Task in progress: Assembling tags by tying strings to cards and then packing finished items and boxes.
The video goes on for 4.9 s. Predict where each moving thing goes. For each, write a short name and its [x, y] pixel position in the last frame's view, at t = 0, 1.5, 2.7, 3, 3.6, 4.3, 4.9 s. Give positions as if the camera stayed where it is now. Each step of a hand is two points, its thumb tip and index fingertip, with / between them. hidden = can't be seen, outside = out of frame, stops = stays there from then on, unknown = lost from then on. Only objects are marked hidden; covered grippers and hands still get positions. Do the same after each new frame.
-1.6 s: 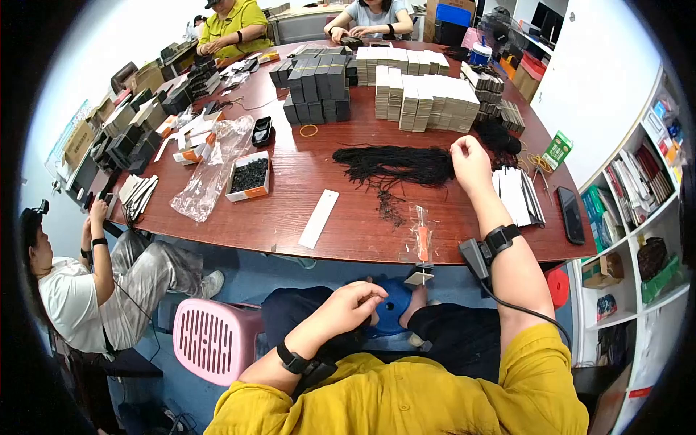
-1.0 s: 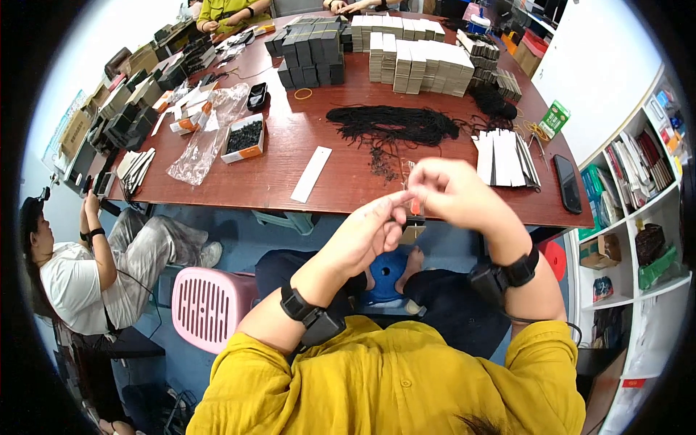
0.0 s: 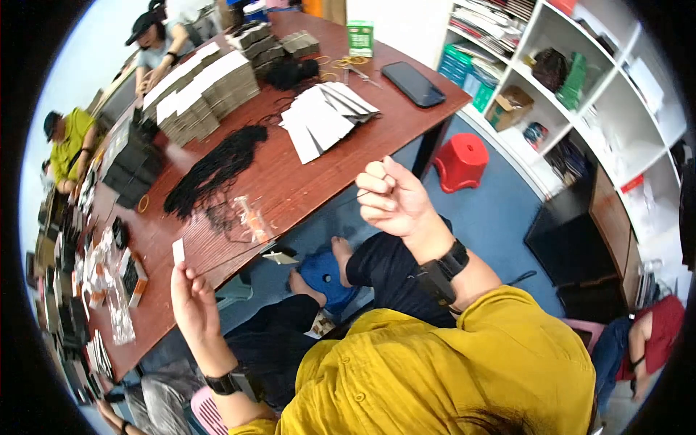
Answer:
black string: [272, 239] [299, 287] [297, 251] [291, 258] [300, 284] [299, 281] [313, 278]
left hand: [174, 268]/[181, 258] [300, 288]/[301, 285] [281, 267]/[271, 262] [280, 275]/[272, 268] [296, 285]/[293, 283] [295, 286]/[292, 286] [210, 227]/[208, 226]
right hand: [388, 157]/[394, 185] [305, 285]/[292, 277] [294, 258]/[293, 254] [302, 253]/[301, 253] [304, 290]/[301, 293] [304, 285]/[303, 289] [312, 278]/[311, 281]

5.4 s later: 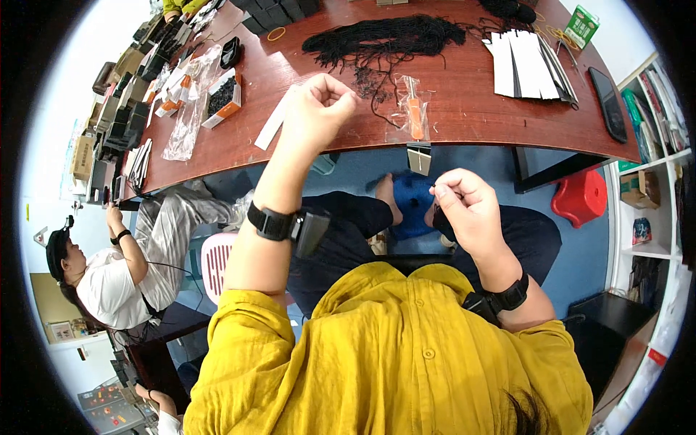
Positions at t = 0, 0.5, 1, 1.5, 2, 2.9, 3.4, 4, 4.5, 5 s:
black string: [434, 187] [424, 193] [420, 195] [425, 195] [417, 201] [406, 196] [413, 199] [407, 207] [404, 222] [409, 222]
tiny black bead: [358, 97] [418, 176] [417, 182] [417, 189] [417, 195] hidden hidden hidden hidden hidden
left hand: [353, 96]/[348, 97] [412, 179]/[398, 175] [415, 184]/[398, 188] [412, 197]/[412, 187] [410, 199]/[405, 194] [396, 183]/[400, 182] [410, 204]/[409, 204] [400, 199]/[396, 198] [410, 224]/[410, 227] [406, 236]/[410, 233]
right hand: [434, 190]/[432, 192] [426, 179]/[429, 187] [427, 177]/[430, 187] [427, 183]/[423, 181] [419, 198]/[417, 198] [408, 203]/[406, 201] [413, 199]/[414, 198] [418, 213]/[420, 208] [412, 219]/[411, 208] [408, 221]/[409, 214]

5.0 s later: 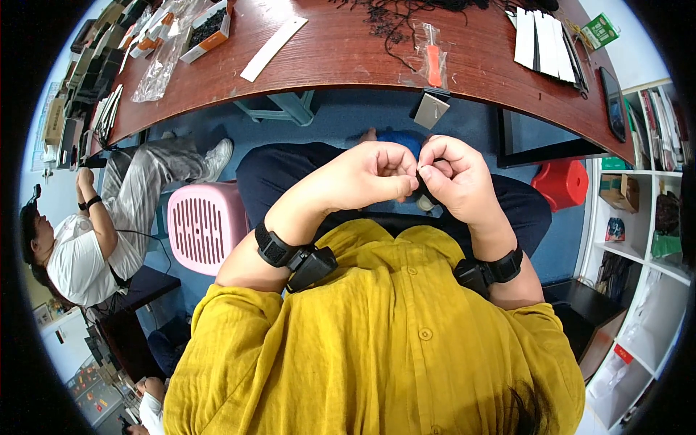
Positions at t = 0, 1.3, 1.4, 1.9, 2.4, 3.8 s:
black string: [419, 174] [427, 168] [428, 168] [434, 159] [446, 165] [416, 158]
tiny black bead: hidden [417, 168] [418, 168] [428, 165] [439, 162] hidden
left hand: [414, 189]/[417, 187] [411, 175]/[409, 175] [414, 175]/[410, 169] [417, 166]/[410, 160] [423, 173]/[420, 161] [403, 140]/[401, 139]
right hand: [418, 173]/[420, 165] [419, 176]/[417, 165] [420, 172]/[419, 160] [428, 166]/[436, 159] [433, 166]/[445, 158] [422, 167]/[427, 158]

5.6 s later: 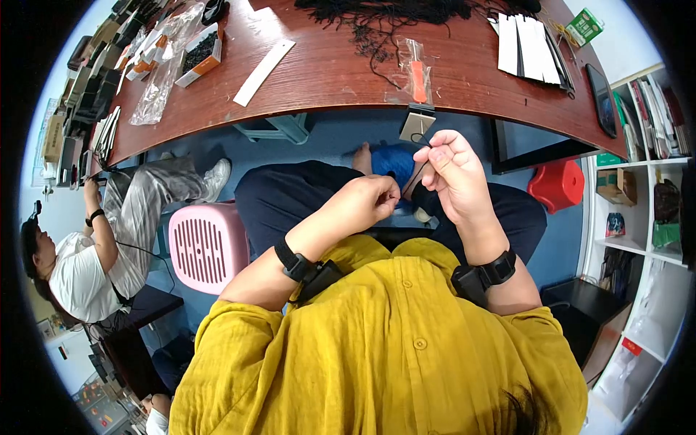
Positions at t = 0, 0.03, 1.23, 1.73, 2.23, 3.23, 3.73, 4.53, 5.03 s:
black string: [419, 163] [419, 163] [421, 158] [423, 147] [424, 153] [416, 193] [392, 206] [384, 178] [474, 64]
long pale card tag: [416, 126] [416, 126] [415, 141] [415, 138] [421, 152] [378, 162] [390, 188] [407, 228] [543, 118]
left hand: [392, 205]/[391, 199] [392, 204]/[390, 199] [412, 164]/[406, 113] [404, 152]/[401, 122] [412, 167]/[415, 158] [414, 195]/[430, 182] [397, 212]/[405, 202] [371, 155]/[374, 160] [362, 90]/[374, 85]
right hand: [435, 148]/[435, 141] [435, 148]/[434, 141] [421, 152]/[428, 123] [422, 151]/[426, 133] [427, 159]/[424, 178] [414, 187]/[413, 197] [384, 215]/[385, 195] [409, 225]/[410, 231] [534, 68]/[541, 77]

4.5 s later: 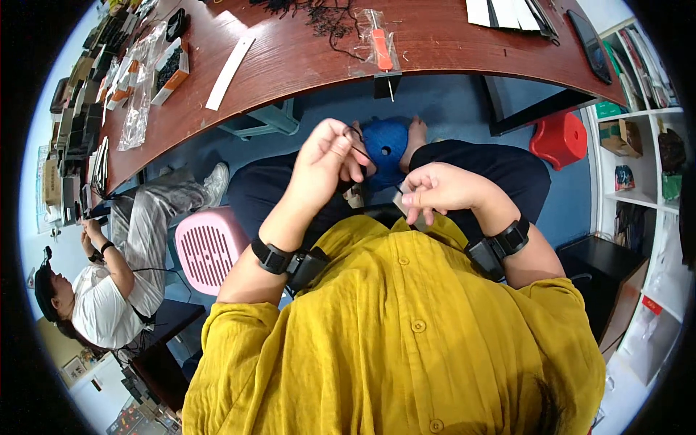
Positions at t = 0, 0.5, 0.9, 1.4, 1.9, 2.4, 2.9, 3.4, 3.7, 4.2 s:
black string: [368, 154] [440, 17] outside stops
long pale card tag: [401, 202] [525, 67] [518, 3] stops
long black card tag: hidden hidden hidden [392, 85] [394, 93] [394, 101] [394, 129] [648, 239] [566, 433] hidden
left hand: [347, 133]/[352, 138] [321, 69]/[334, 62] [377, 122]/[364, 92] [394, 141]/[369, 90] [398, 148]/[378, 92] [397, 154]/[379, 98] [394, 135]/[389, 122] [420, 171]/[432, 164] [437, 195]/[445, 195] [450, 203]/[456, 204]
right hand: [399, 199]/[404, 205] [502, 13]/[515, 23] [458, 60]/[465, 63] [396, 137]/[420, 90] [389, 147]/[412, 98] [384, 149]/[413, 101] [402, 148]/[407, 118] [635, 245]/[634, 237] [573, 420]/[572, 415] [523, 431]/[526, 429]

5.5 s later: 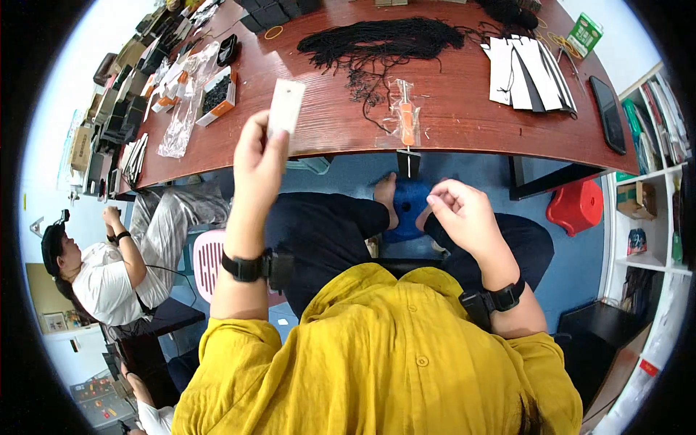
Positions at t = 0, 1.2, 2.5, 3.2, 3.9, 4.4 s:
long white card tag: [285, 112] [407, 173] stops
black string: hidden hidden [444, 9] [386, 186] [417, 174] [405, 203]
left hand: [284, 133]/[283, 122] [405, 188]/[402, 177] [378, 225]/[384, 216] [344, 155]/[364, 162] [292, 153]/[307, 152] [406, 223]/[400, 219]
right hand: [428, 199]/[434, 197] [431, 177]/[439, 177] outside [423, 212]/[427, 214] [567, 181]/[556, 201] [410, 219]/[404, 208]

